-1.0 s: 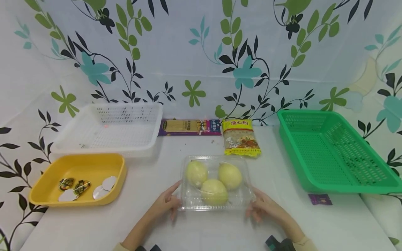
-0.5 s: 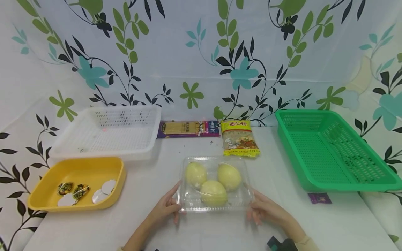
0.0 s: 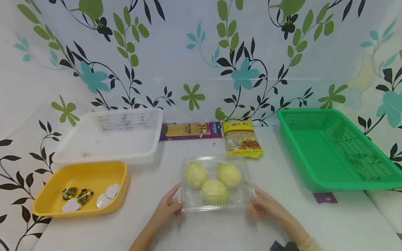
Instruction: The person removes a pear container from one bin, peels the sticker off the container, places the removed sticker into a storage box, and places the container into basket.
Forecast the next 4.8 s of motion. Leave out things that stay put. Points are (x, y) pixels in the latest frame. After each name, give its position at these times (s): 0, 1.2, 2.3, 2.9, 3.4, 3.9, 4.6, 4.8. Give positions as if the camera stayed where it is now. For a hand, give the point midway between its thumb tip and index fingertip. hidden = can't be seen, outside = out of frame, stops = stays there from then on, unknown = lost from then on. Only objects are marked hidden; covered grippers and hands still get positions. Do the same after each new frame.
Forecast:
clear plastic pear container: (215, 183) (173, 141) (148, 135) (137, 134) (128, 131) (122, 132) (122, 135) (122, 135)
left hand: (178, 193) (133, 151) (108, 142) (98, 142) (91, 144) (86, 145) (87, 145) (89, 147)
right hand: (245, 192) (202, 151) (172, 143) (163, 139) (151, 133) (147, 136) (146, 141) (143, 142)

